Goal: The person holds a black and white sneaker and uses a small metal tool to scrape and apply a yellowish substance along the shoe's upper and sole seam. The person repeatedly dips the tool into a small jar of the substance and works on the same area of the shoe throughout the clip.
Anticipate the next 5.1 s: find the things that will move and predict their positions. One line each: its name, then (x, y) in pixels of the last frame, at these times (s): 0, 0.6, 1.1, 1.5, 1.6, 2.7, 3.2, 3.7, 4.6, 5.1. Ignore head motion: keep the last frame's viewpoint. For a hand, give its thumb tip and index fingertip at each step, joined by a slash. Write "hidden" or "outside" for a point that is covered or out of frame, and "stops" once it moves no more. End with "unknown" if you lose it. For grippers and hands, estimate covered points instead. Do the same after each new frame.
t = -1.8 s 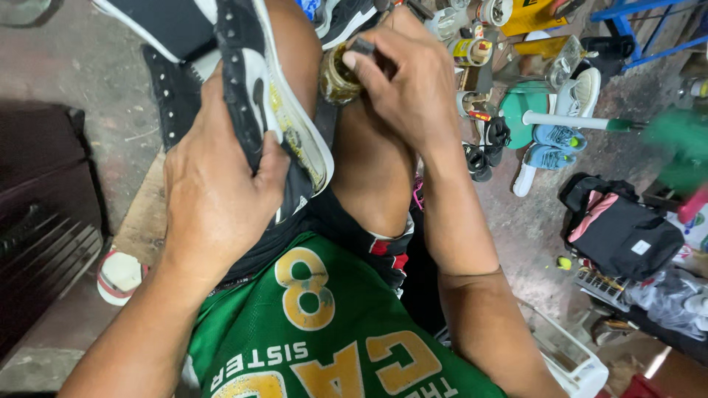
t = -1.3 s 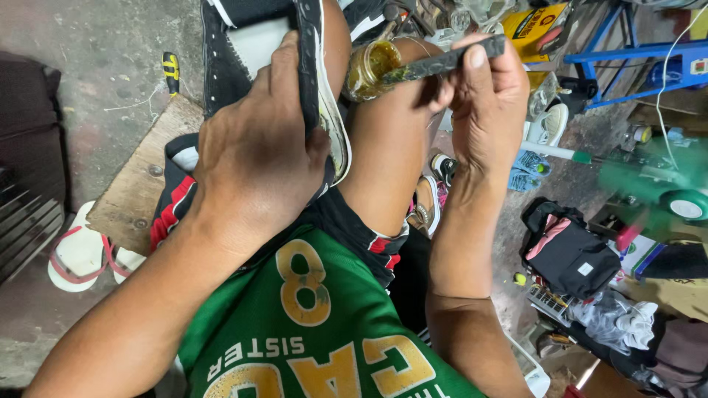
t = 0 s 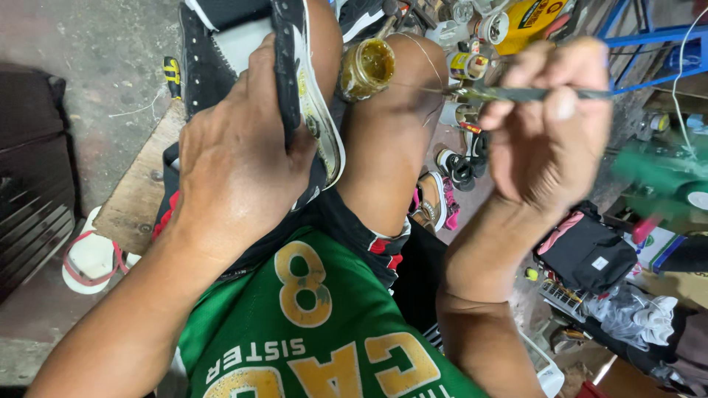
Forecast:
black and white sneaker: (277, 66) (268, 71) (272, 74) (275, 75) (273, 71) (263, 79) (266, 81) (267, 88) (268, 78) (279, 73)
flat dark metal applicator tool: (531, 94) (424, 92) (519, 92) (600, 93) (612, 93) (337, 125) (327, 112) (321, 115) (551, 63) (454, 51)
left hand: (305, 132)/(264, 31) (301, 129)/(266, 32) (299, 130)/(266, 32) (302, 133)/(265, 34) (303, 132)/(267, 32) (305, 133)/(269, 35) (305, 132)/(268, 34) (305, 128)/(267, 40) (280, 121)/(238, 29) (284, 122)/(266, 47)
right hand: (549, 96)/(541, 88) (421, 93)/(470, 57) outside unknown

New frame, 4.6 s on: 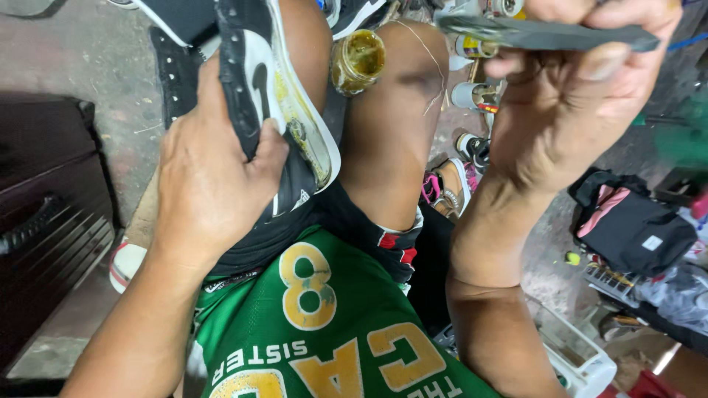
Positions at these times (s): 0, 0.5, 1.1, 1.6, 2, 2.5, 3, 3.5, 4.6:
black and white sneaker: (252, 83) (258, 78) (246, 79) (252, 71) (248, 72) (243, 69) (241, 72) (237, 72) (235, 74)
flat dark metal applicator tool: (544, 34) (438, 33) (408, 36) (368, 61) (325, 87) (303, 77) (307, 82) (306, 84) (324, 93)
left hand: (271, 124)/(217, 40) (271, 125)/(238, 55) (271, 120)/(220, 66) (283, 120)/(231, 55) (272, 126)/(221, 51) (273, 123)/(222, 54) (261, 129)/(219, 63) (260, 127)/(221, 57) (261, 127)/(214, 54)
right hand: (619, 54)/(610, 16) (446, 39)/(459, 39) (431, 15)/(424, 21) (692, 68)/(683, 44) (325, 107)/(345, 79) (296, 93)/(308, 67) (304, 93)/(319, 71) (305, 97)/(321, 76) (322, 108)/(338, 88)

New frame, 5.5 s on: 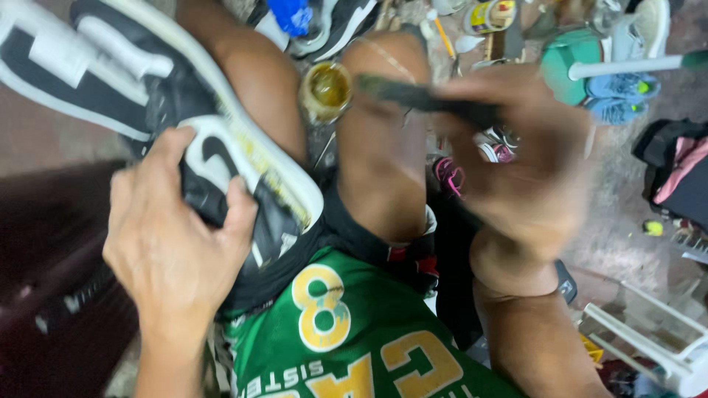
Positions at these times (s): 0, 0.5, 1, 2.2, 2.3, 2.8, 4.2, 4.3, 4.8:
black and white sneaker: (197, 135) (193, 123) (184, 132) (179, 137) (181, 136) (182, 135) (183, 133) (197, 131) (185, 132)
flat dark metal applicator tool: (429, 99) (337, 75) (387, 98) (258, 119) (268, 125) (267, 125) (369, 82) (358, 83) (355, 67)
left hand: (238, 186)/(187, 132) (239, 183)/(186, 132) (236, 178)/(177, 127) (234, 181)/(168, 128) (234, 180)/(167, 128) (236, 182)/(173, 131) (238, 178)/(176, 124) (241, 179)/(184, 119) (241, 174)/(181, 138)
right hand: (447, 127)/(461, 99) (332, 87)/(332, 67) (430, 77)/(419, 65) (268, 124)/(269, 105) (280, 130)/(281, 115) (276, 127)/(280, 109) (392, 89)/(393, 65) (367, 82)/(368, 57) (369, 51)/(371, 26)

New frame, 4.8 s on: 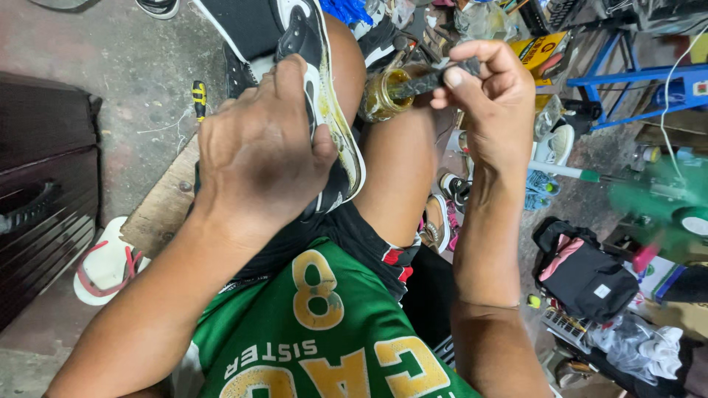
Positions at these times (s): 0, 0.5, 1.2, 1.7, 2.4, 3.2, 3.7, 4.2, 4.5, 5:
black and white sneaker: (299, 72) (292, 75) (302, 75) (300, 80) (309, 83) (345, 85) (331, 88) (327, 90) (327, 89) (320, 88)
flat dark metal applicator tool: (431, 81) (547, 69) (359, 89) (357, 58) (516, 82) (463, 95) (423, 75) (416, 86) (424, 78) (509, 90)
left hand: (323, 129)/(296, 75) (330, 127)/(301, 86) (334, 133)/(309, 88) (322, 136)/(297, 76) (326, 145)/(309, 83) (349, 91)/(325, 92) (334, 58)/(299, 52) (324, 64)/(305, 44) (328, 64)/(308, 47) (321, 59)/(303, 37)
right hand: (450, 72)/(457, 56) (611, 85)/(585, 74) (347, 91)/(365, 81) (335, 52)/(347, 28) (530, 90)/(522, 70) (456, 99)/(468, 86) (422, 80)/(426, 83) (405, 87)/(412, 87) (440, 65)/(426, 89) (543, 87)/(513, 82)

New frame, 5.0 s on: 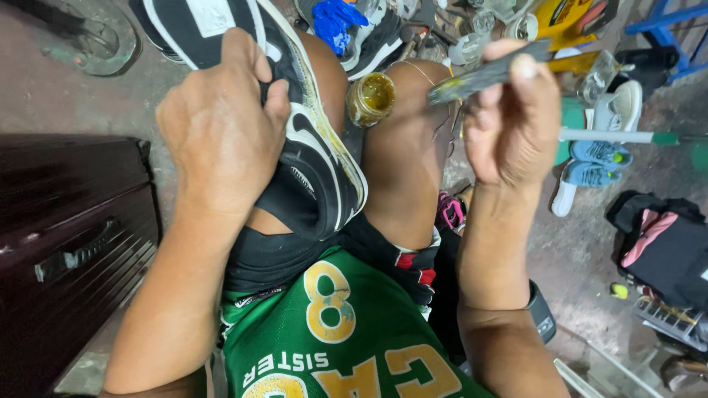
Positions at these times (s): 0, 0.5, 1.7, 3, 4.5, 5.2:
black and white sneaker: (285, 111) (284, 112) (292, 113) (275, 103) (279, 111) (268, 108)
flat dark metal applicator tool: (489, 73) (334, 64) (333, 69) (407, 70) (518, 106) (291, 65)
left hand: (283, 83)/(255, 68) (284, 88)/(252, 63) (279, 89)/(253, 81) (274, 98)/(245, 93) (279, 83)/(253, 65) (280, 83)/(247, 58)
right hand: (526, 63)/(493, 63) (336, 64)/(339, 50) (331, 62)/(336, 53) (418, 95)/(420, 70) (540, 136)/(565, 102) (312, 98)/(307, 79)

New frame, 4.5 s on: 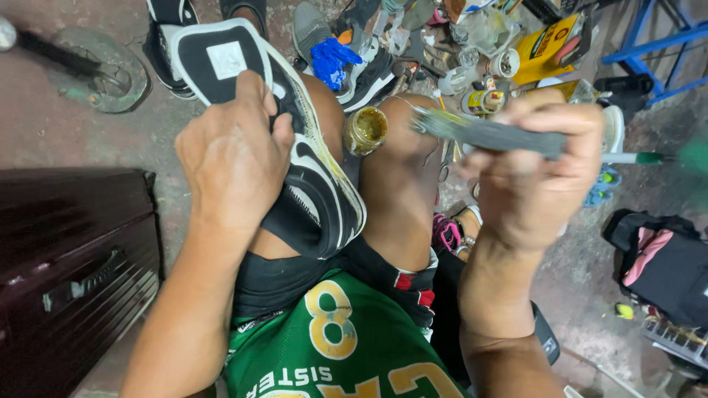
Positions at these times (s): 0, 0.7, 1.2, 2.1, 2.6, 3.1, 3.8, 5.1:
flat dark metal applicator tool: (489, 134) (297, 104) (298, 104) (317, 118) (303, 91) (316, 104) (328, 135) (317, 102)
right hand: (508, 158)/(528, 129) (314, 130)/(310, 114) (313, 128)/(311, 112) (330, 143)/(331, 121) (316, 106)/(319, 90) (325, 118)/(325, 100) (338, 140)/(329, 121) (317, 106)/(329, 90)

